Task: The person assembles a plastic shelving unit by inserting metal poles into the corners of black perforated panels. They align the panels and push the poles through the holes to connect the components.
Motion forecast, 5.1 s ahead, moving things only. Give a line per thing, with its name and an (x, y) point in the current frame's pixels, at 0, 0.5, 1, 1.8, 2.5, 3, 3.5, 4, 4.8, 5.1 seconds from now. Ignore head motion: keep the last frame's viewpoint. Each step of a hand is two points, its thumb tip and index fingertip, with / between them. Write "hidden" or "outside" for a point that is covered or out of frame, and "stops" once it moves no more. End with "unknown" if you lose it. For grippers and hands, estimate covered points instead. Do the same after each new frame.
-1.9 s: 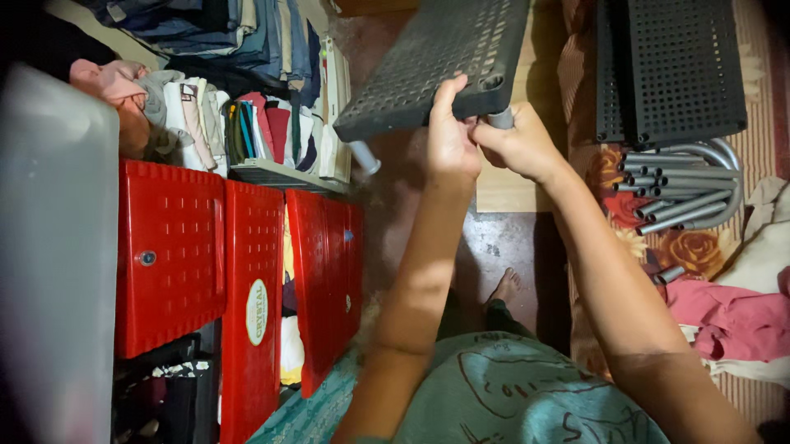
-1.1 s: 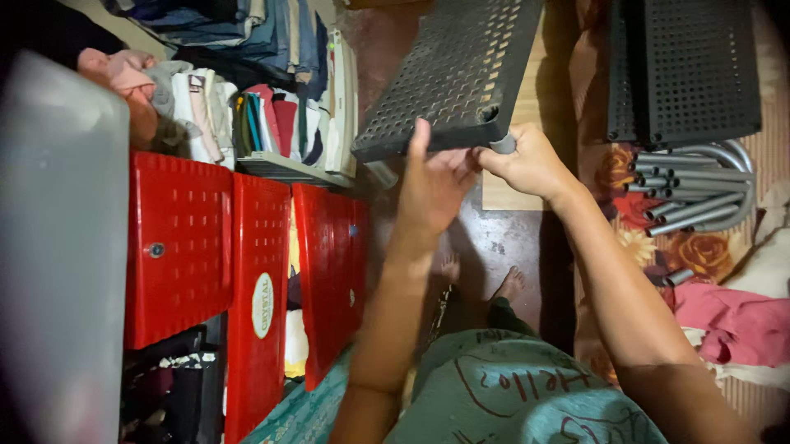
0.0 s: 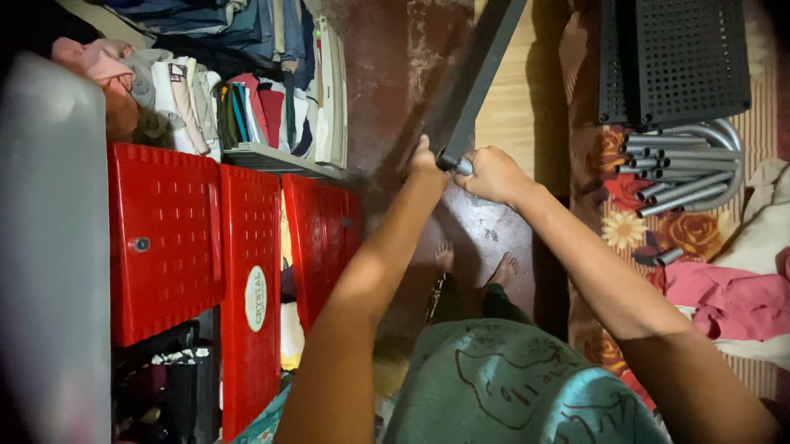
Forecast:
black perforated shelf panel: (472, 76) (464, 82) (464, 78) (460, 79) (467, 83) (457, 95) (469, 99) (465, 102) (480, 57) (487, 48)
short grey metal pole: (465, 166) (465, 174) (470, 168) (466, 159) (465, 180) (478, 202) (488, 222) (494, 223) hidden hidden
left hand: (424, 135)/(433, 138) (423, 137)/(427, 157) (421, 136)/(426, 159) (420, 131)/(429, 146) (402, 146)/(417, 155) (414, 169)/(427, 176) (430, 192)/(435, 195) (436, 193)/(453, 193) (455, 103)/(484, 104) (456, 44)/(500, 44)
right hand: (459, 179)/(468, 175) (457, 179)/(465, 177) (456, 174)/(460, 162) (454, 166)/(460, 161) (458, 159)/(450, 150) (464, 126)/(464, 140) (488, 119)/(486, 133) (490, 102)/(480, 119) (482, 52)/(492, 46) (480, 64)/(491, 63)

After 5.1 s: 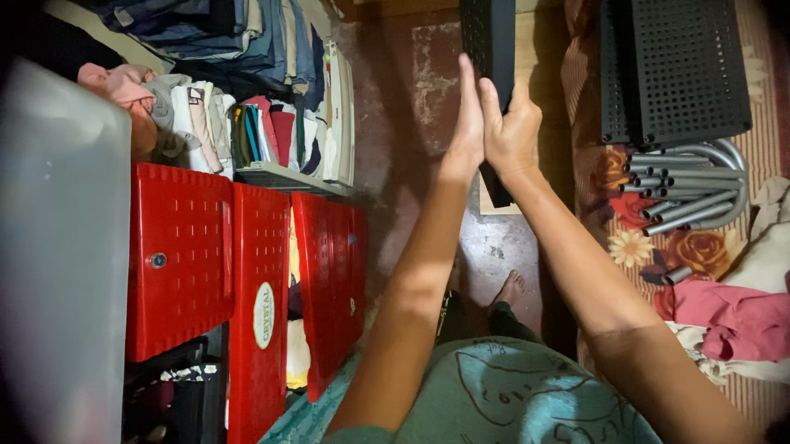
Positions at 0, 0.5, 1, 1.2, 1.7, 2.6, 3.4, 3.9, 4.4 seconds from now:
black perforated shelf panel: (491, 68) (487, 110) (480, 84) (489, 90) (497, 117) (483, 74) (493, 72) (502, 74) (483, 75)
short grey metal pole: hidden (536, 205) (511, 224) (494, 222) (509, 233) hidden (524, 179) (539, 179) hidden
left hand: (462, 64)/(505, 64) outside (491, 75)/(471, 54) (500, 94)/(483, 64) (464, 97)/(473, 70) outside/(480, 2) outside/(492, 16) (501, 1)/(492, 22) (505, 15)/(476, 21)
right hand: (485, 83)/(495, 82) (496, 132)/(495, 145) (479, 23)/outside outside (494, 59)/(497, 32) (465, 122)/(471, 95) (459, 134)/(464, 125) (458, 135)/(468, 120) (465, 154)/(476, 130)

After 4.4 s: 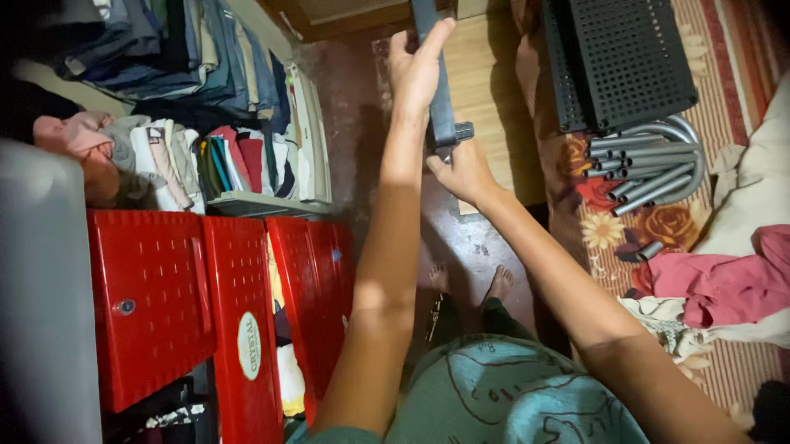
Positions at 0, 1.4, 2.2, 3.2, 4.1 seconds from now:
black perforated shelf panel: (438, 80) (465, 74) (474, 69) (495, 80) (533, 81)
short grey metal pole: hidden hidden (499, 154) (529, 145) (560, 142)
left hand: (449, 22)/(426, 29) (480, 36)/(453, 47) (491, 30)/(468, 49) (499, 41)/(486, 58) (539, 47)/(525, 65)
right hand: (432, 158)/(440, 134) (450, 164)/(460, 125) (515, 167)/(530, 149) (584, 233)/(613, 226) (598, 246)/(602, 243)

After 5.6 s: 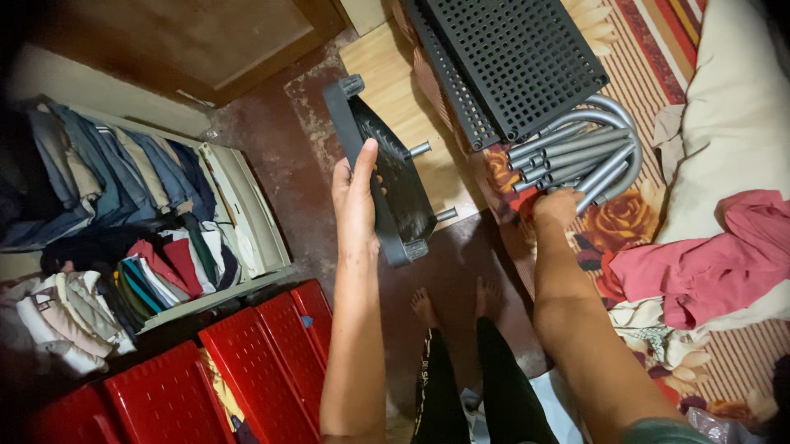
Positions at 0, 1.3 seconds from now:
left hand: (370, 147)/(372, 153) (354, 142)/(357, 152)
right hand: (552, 194)/(566, 192) (544, 135)/(564, 145)

